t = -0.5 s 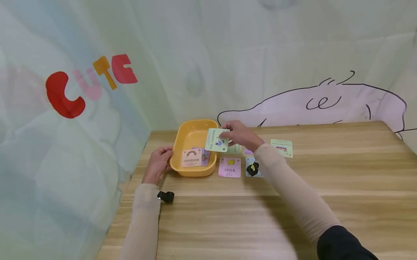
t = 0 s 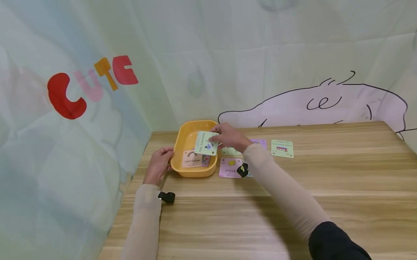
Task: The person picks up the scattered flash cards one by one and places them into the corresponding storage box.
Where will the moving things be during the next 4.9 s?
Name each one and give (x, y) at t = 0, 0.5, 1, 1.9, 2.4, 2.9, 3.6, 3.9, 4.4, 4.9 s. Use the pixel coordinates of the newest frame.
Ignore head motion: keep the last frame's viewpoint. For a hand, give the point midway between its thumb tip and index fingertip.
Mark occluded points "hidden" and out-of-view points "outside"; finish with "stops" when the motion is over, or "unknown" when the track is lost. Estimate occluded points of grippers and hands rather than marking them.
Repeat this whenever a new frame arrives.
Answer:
green flash card with blue picture: (207, 143) (201, 147) (201, 148) (201, 148) (200, 148) (200, 148) (200, 148) (196, 156) stops
right hand: (201, 138) (196, 142) (196, 143) (196, 143) (196, 143) (196, 143) (197, 144) (194, 143) (197, 142) (215, 143)

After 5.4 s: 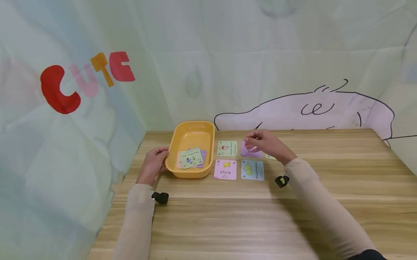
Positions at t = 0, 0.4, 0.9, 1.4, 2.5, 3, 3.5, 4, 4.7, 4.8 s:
green flash card with magenta picture: (270, 156) (270, 156) (270, 156) (277, 152) (277, 152) (277, 151) (279, 149) (279, 149) (269, 145) (268, 144)
right hand: (236, 140) (257, 137) (268, 139) (268, 143) (267, 147) (269, 146) (270, 144) (271, 144) (262, 139) (260, 138)

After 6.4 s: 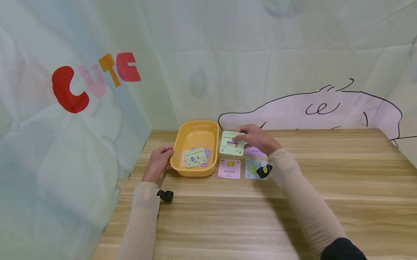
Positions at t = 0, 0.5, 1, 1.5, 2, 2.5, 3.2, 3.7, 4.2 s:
green flash card with magenta picture: (233, 143) (219, 145) (213, 145) (206, 146) (202, 147) stops
right hand: (224, 139) (212, 140) (206, 141) (200, 142) (195, 143) stops

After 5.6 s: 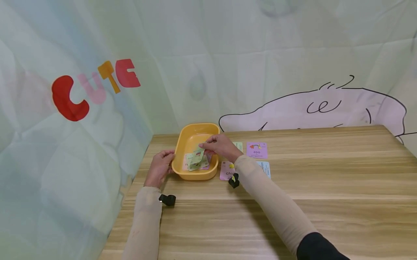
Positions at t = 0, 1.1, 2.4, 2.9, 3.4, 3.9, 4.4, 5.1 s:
right hand: (195, 147) (200, 146) (239, 156) (247, 164) stops

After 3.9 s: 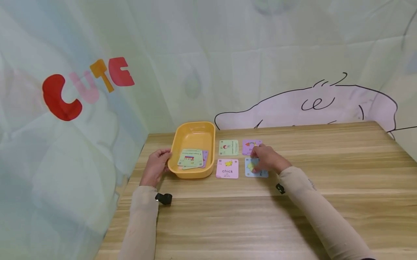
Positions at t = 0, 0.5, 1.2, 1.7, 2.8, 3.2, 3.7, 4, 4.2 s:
blue muskmelon flash card: (256, 168) (256, 168) (257, 168) (256, 168) (256, 165) (253, 161) (250, 156) (247, 155) (243, 154)
right hand: (243, 164) (243, 164) (243, 163) (243, 164) (244, 159) (244, 155) (241, 151) (238, 150) (235, 149)

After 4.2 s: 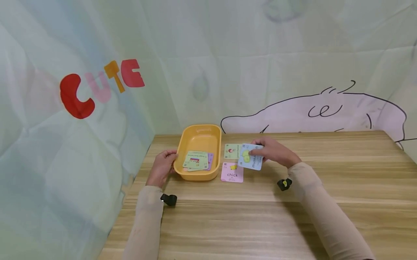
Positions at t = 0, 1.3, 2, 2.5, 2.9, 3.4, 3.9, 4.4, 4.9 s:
blue muskmelon flash card: (250, 157) (233, 152) (227, 151) (221, 151) (218, 150) (214, 151) (212, 150) (208, 150) (205, 150)
right hand: (241, 152) (225, 149) (219, 149) (213, 148) (210, 147) (206, 148) (204, 147) (201, 147) (198, 147)

